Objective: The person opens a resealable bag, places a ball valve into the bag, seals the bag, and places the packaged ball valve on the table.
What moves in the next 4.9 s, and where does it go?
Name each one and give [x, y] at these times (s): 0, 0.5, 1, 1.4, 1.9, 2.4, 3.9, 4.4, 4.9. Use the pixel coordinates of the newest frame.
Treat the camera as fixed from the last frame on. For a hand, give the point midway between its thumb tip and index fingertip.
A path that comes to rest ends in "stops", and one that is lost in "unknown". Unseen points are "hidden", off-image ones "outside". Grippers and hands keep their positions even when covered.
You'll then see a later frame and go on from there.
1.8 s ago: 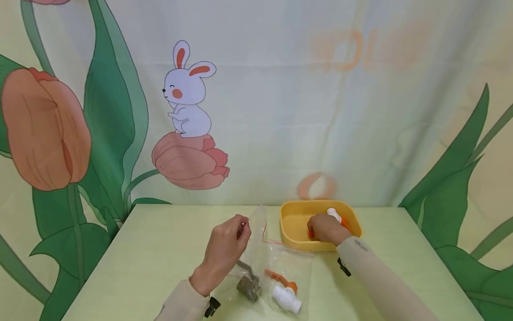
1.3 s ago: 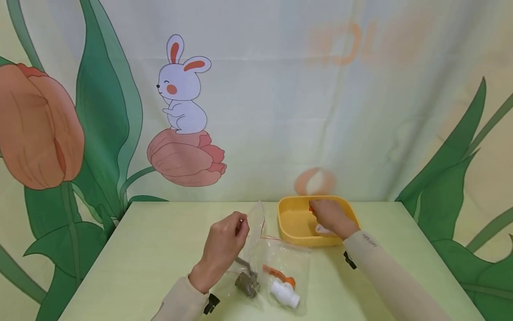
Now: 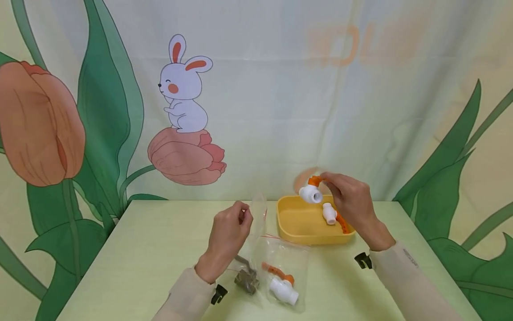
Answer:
white ball valve with orange handle: [312, 190] [300, 193] [288, 204] [285, 209] [280, 212] [279, 218] [271, 243] [267, 249] [262, 240]
clear resealable bag with red strip: [252, 228] [256, 226] [259, 230] [260, 231] [261, 232] [265, 233] [267, 236] [267, 237] [262, 228]
left hand: [244, 206] [249, 204] [255, 203] [257, 204] [258, 204] [261, 205] [262, 205] [259, 203] [251, 197]
right hand: [309, 179] [305, 183] [296, 194] [289, 198] [281, 201] [276, 204] [267, 212] [269, 209] [276, 215]

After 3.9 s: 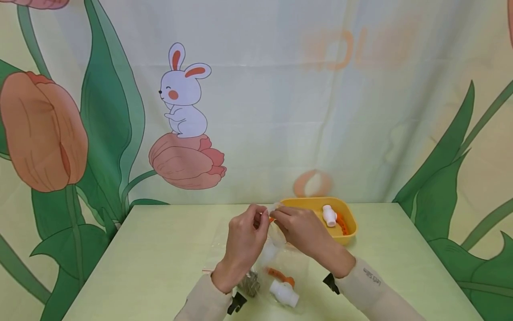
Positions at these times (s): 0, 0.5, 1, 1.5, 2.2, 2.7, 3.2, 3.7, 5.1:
white ball valve with orange handle: [270, 245] [266, 250] [261, 241] [260, 239] [260, 242] [268, 250] [289, 253] [289, 257] [281, 258]
clear resealable bag with red strip: [266, 238] [266, 239] [261, 230] [260, 228] [260, 230] [267, 234] [281, 236] [281, 239] [274, 244]
left hand: [261, 207] [258, 205] [250, 199] [248, 196] [248, 198] [247, 200] [252, 199] [270, 206] [271, 214]
right hand: [266, 214] [268, 211] [274, 217] [269, 227] [269, 220] [275, 209] [283, 205] [281, 208] [279, 214]

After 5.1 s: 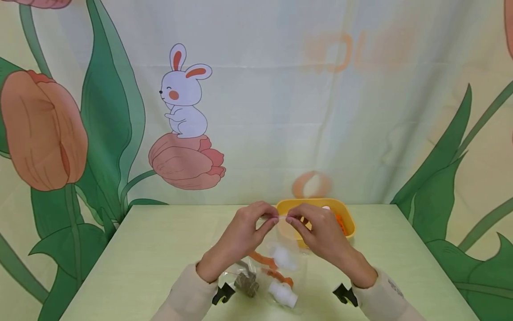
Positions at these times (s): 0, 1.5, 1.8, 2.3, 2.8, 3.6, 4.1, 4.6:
white ball valve with orange handle: [280, 259] [284, 261] [285, 260] [287, 261] [286, 260] [287, 258] stops
left hand: [270, 214] [269, 216] [267, 217] [265, 219] [261, 218] [256, 217] [253, 217] [251, 217]
right hand: [278, 215] [280, 215] [280, 215] [281, 216] [281, 215] [283, 213] [285, 211] [288, 211]

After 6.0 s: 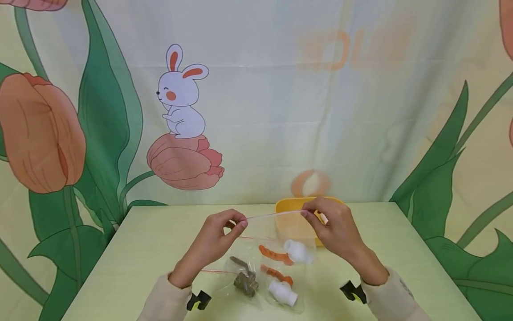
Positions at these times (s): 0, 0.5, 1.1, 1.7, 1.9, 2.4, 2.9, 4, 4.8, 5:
white ball valve with orange handle: [293, 252] [293, 255] [291, 257] [287, 259] [287, 256] [289, 258] [293, 255] [257, 258] [240, 274] [236, 278]
clear resealable bag with red strip: [281, 239] [281, 241] [280, 242] [277, 243] [277, 242] [277, 243] [281, 241] [266, 245] [251, 261] [248, 265]
left hand: [243, 218] [245, 218] [251, 218] [250, 217] [248, 219] [245, 217] [243, 217] [239, 213] [229, 223] [226, 225]
right hand: [292, 207] [289, 209] [285, 211] [284, 211] [284, 210] [287, 210] [291, 208] [288, 220] [290, 225] [292, 228]

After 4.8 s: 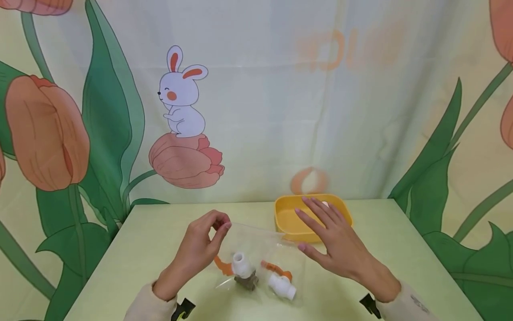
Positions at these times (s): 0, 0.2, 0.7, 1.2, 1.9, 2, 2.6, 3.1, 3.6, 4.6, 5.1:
white ball valve with orange handle: [238, 266] [234, 269] [224, 283] [222, 286] [221, 281] stops
clear resealable bag with red strip: [248, 253] [248, 257] [234, 267] [229, 268] [229, 256] [228, 256] [229, 251] [233, 252] stops
left hand: [228, 219] [226, 221] [217, 234] [213, 236] [210, 222] [209, 220] [213, 218] [220, 216] [216, 216] [217, 234] [213, 234]

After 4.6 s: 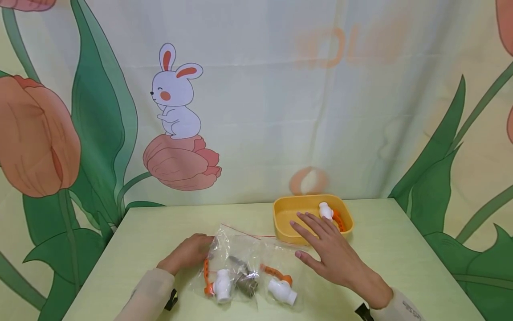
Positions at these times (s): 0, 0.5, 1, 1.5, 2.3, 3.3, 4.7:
clear resealable bag with red strip: [220, 252] [221, 251] [219, 239] [221, 213] [233, 188] [262, 178] [283, 202]
left hand: [215, 237] [211, 237] [206, 219] [202, 198] [213, 182] [230, 179] [243, 193]
right hand: [284, 230] [284, 229] [285, 221] [284, 216] [278, 206] [273, 198] [281, 196]

